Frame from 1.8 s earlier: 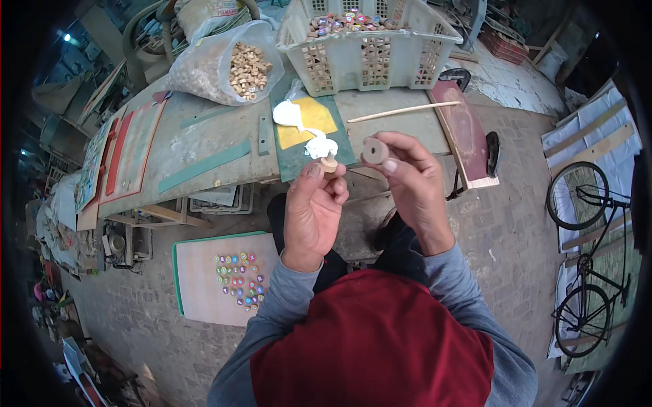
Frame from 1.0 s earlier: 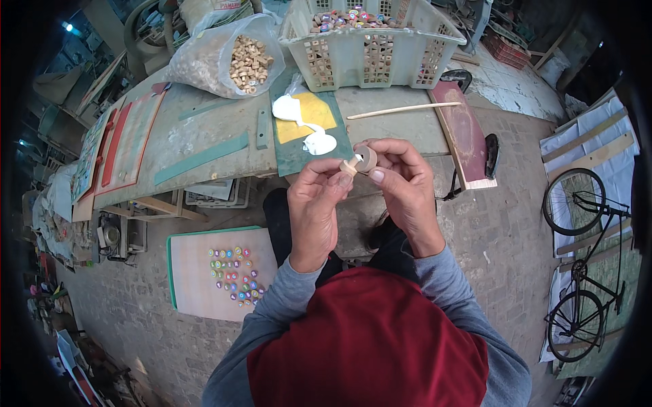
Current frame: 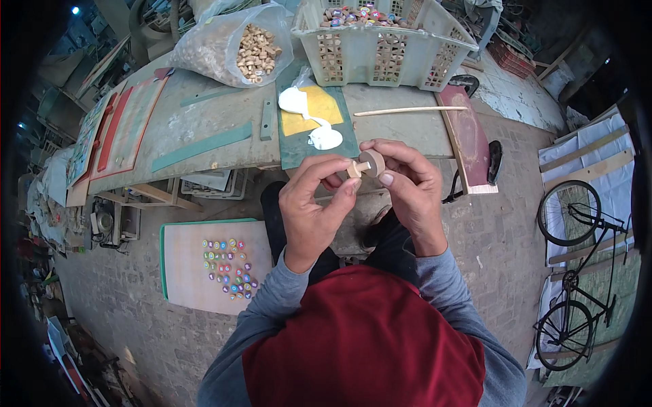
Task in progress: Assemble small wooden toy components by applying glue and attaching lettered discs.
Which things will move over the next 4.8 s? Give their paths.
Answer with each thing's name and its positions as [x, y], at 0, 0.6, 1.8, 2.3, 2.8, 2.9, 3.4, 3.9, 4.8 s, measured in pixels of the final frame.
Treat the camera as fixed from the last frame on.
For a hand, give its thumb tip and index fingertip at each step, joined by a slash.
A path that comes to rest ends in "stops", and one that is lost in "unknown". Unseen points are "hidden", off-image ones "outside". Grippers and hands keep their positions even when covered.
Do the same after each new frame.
wooden disc with green label: [373, 164] [367, 170] [330, 194] hidden hidden hidden hidden hidden hidden
left hand: [355, 183]/[346, 162] [350, 187]/[346, 164] [327, 206]/[322, 163] [191, 262]/[187, 256] [221, 291]/[217, 292] [222, 288]/[217, 289] [241, 264]/[234, 262] [243, 264]/[227, 257] [212, 150]/[211, 146]
right hand: [381, 178]/[376, 144] [377, 188]/[368, 158] [346, 208]/[347, 141] [383, 210]/[384, 179] [418, 211]/[421, 198] [419, 211]/[422, 199] [417, 210]/[419, 200] [415, 211]/[419, 201] [415, 211]/[414, 207]

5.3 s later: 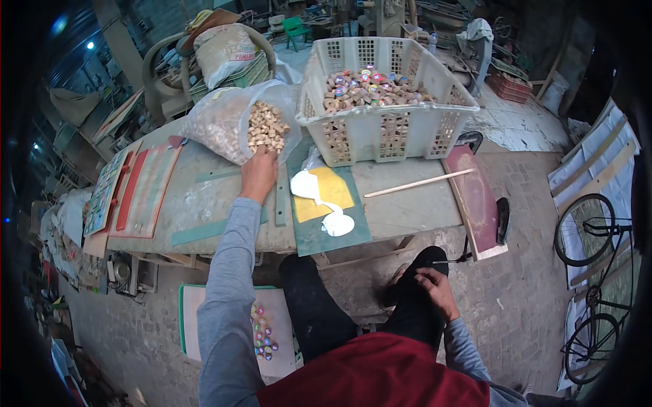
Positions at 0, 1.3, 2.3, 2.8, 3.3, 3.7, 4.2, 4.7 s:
small wooden peg knob: hidden [268, 194] [264, 192] [262, 194] [258, 195] [263, 194] [286, 207] [318, 220]
left hand: [275, 161]/[276, 157] [270, 199]/[267, 192] [264, 198]/[250, 185] [263, 198]/[250, 187] [257, 197]/[255, 191] [262, 198]/[259, 190] [284, 213]/[279, 203] [313, 226]/[311, 215]
right hand: [420, 278]/[419, 272] [397, 112]/[400, 111] [478, 208]/[481, 201] [477, 203]/[473, 197] [476, 199]/[477, 200] [475, 209]/[476, 209] [475, 202]/[477, 205] [474, 196]/[477, 199]

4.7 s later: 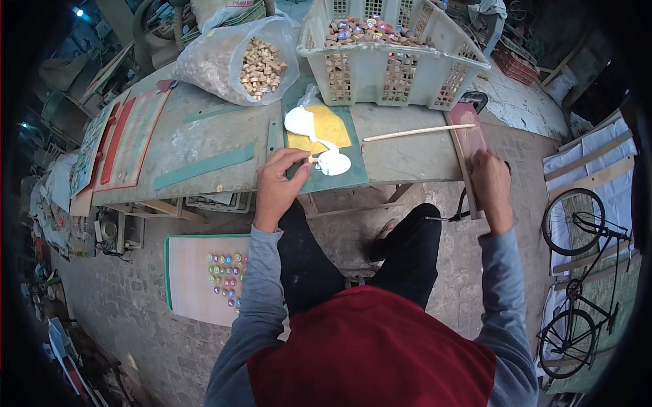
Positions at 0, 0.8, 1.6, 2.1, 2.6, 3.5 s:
small wooden peg knob: [312, 160] [304, 152] [309, 180] [317, 170] [320, 168] [313, 210]
wooden disc with center hole: hidden hidden hidden [489, 171] [498, 174] [339, 207]
left hand: [306, 165]/[305, 154] [304, 160]/[299, 149] [294, 186]/[303, 171] [315, 180]/[312, 169] [321, 173]/[317, 165] [297, 222]/[300, 202]
right hand: [475, 154]/[477, 158] [479, 152]/[481, 157] [483, 137]/[485, 139] [491, 177]/[491, 170] [502, 183]/[501, 174] [355, 216]/[341, 185]

